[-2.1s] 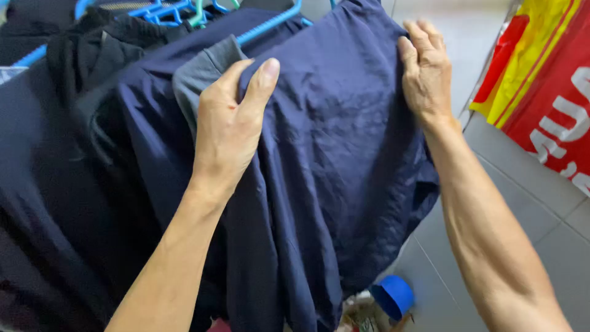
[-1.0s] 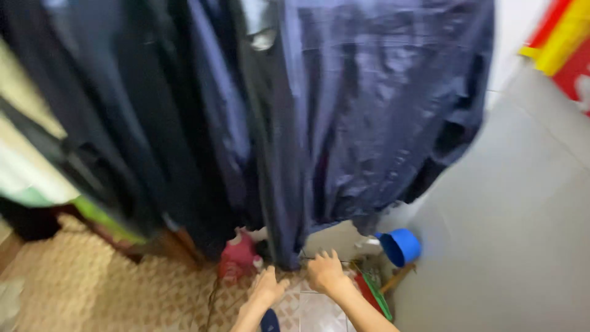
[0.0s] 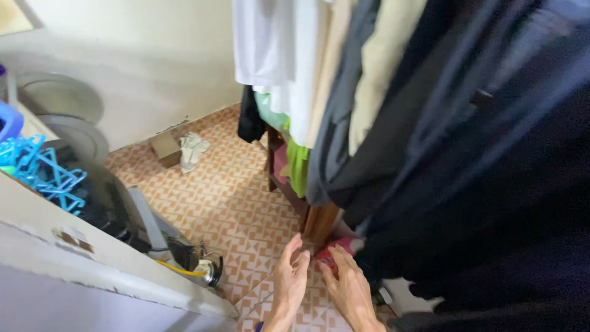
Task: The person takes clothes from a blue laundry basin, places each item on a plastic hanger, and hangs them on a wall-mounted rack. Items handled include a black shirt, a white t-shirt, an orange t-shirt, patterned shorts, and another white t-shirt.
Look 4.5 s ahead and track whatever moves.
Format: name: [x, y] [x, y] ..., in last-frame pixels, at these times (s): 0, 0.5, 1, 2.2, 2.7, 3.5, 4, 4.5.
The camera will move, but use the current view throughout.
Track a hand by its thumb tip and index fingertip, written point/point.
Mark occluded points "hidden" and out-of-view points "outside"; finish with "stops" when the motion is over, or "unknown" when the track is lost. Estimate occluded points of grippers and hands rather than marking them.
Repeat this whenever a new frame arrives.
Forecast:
dark garment with orange stripes: hidden [6, 55] [6, 55] [6, 55] [6, 55] [15, 76] [26, 121] [29, 82]
black shirt with gold print: hidden hidden hidden hidden hidden [62, 91] [62, 91] [43, 85]
left hand: [305, 254]/[300, 236] [275, 199]/[258, 188] [237, 127]/[218, 131] [121, 66]/[105, 75] [86, 59]/[69, 67] outside [15, 125]/[6, 134] [10, 84]/outside
right hand: [322, 265]/[330, 249] [295, 209]/[301, 192] [243, 123]/[250, 121] [127, 67]/[128, 74] [87, 62]/[88, 73] [30, 58]/[21, 53] [2, 65]/outside [29, 92]/[26, 93]

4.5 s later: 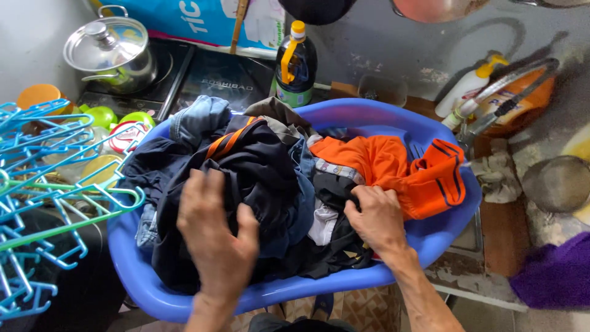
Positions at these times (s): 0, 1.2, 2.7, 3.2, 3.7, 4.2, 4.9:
black shirt with gold print: [341, 231] [250, 168] outside outside outside outside outside
left hand: [243, 207]/[214, 174] [196, 133]/[201, 158] outside outside outside outside outside
right hand: [349, 203]/[352, 197] [310, 155]/[306, 139] outside outside outside outside [153, 328]/[167, 321]

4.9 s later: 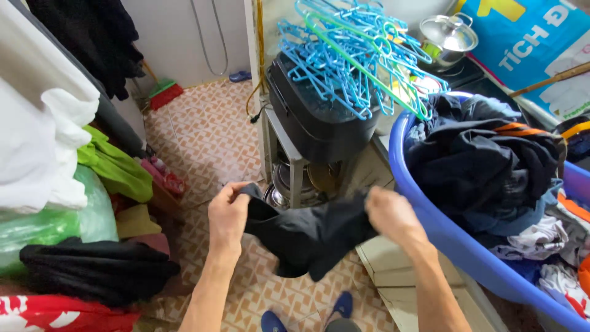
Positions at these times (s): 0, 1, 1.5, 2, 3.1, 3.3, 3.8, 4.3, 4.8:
black shirt with gold print: [309, 231] [320, 185] [316, 181] [271, 212] [270, 265] [269, 273] [293, 275] [329, 265] [366, 257]
small blue plastic hanger: hidden hidden [476, 64] [350, 179] [295, 203] [282, 196] [328, 206] [364, 192] [360, 225]
left hand: [248, 196]/[254, 185] [292, 166]/[298, 155] [305, 156]/[311, 142] [260, 170]/[258, 160] [286, 214]/[285, 213] [274, 206]/[273, 207] [318, 217]/[319, 219] [358, 205]/[356, 206] [346, 227]/[345, 224]
right hand: [367, 200]/[372, 205] [388, 86]/[390, 67] [493, 43]/[517, 41] [402, 163]/[390, 175] [286, 234]/[280, 248] [321, 258]/[331, 252] [287, 249]/[279, 240] [332, 236]/[325, 226] [435, 261]/[419, 242]

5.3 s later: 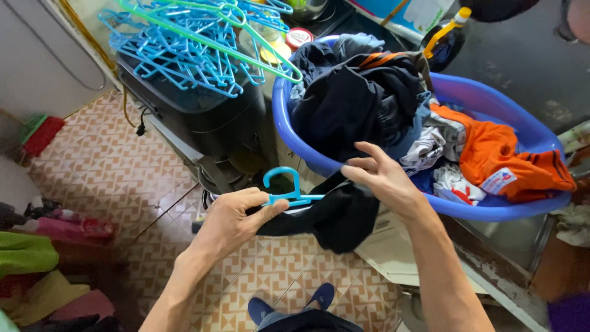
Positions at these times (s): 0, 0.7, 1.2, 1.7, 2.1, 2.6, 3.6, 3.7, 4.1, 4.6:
black shirt with gold print: [332, 217] [362, 235] [426, 259] [494, 281] outside outside outside outside outside outside
small blue plastic hanger: [293, 198] [383, 188] [423, 216] [552, 237] outside outside hidden hidden hidden hidden
left hand: [284, 206]/[277, 217] [370, 183]/[330, 190] [411, 208]/[393, 222] [431, 178]/[443, 186] [526, 137]/[522, 152] outside outside outside outside [507, 211]/[508, 182]
right hand: [343, 170]/[355, 144] [457, 234]/[453, 222] [461, 267]/[456, 265] [584, 309]/[584, 308] outside outside unknown

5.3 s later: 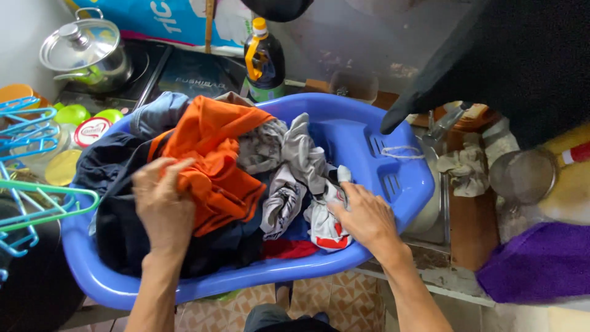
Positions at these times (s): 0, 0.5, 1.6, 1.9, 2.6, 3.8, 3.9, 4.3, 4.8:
orange t-shirt: [214, 161] [213, 159] [202, 151] stops
white t-shirt with navy stripe and red print: [327, 217] [342, 181] [400, 169] [329, 181] outside outside outside outside outside
left hand: [178, 184]/[190, 166] [191, 202]/[187, 161] [326, 171]/[338, 167] [245, 155]/[255, 123] outside outside outside outside outside
right hand: [329, 203]/[338, 186] [392, 165]/[381, 162] [504, 140]/[488, 119] [446, 209]/[441, 221] [209, 317]/[203, 295] outside outside outside outside

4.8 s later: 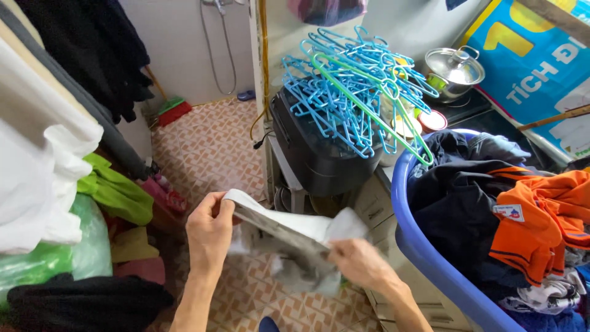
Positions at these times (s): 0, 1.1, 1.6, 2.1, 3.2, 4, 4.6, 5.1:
white t-shirt with navy stripe and red print: [295, 242] [334, 226] [337, 232] [331, 215] [362, 160] [343, 178] [344, 184] [344, 185]
green plastic hanger: [378, 103] [461, 74] [511, 207] [478, 255] stops
tangled bunch of blue hangers: hidden hidden hidden [394, 64] [372, 59] [519, 108] [546, 210] [558, 207]
left hand: [229, 200]/[238, 203] [321, 188]/[321, 193] [340, 188]/[338, 197] [329, 176]/[328, 183] [350, 111]/[349, 113] [345, 117]/[342, 115] stops
right hand: [330, 255]/[321, 262] [491, 153]/[493, 149] [505, 269]/[520, 276] [447, 71]/[450, 94] [404, 71]/[402, 65] [533, 128]/[532, 125] outside outside

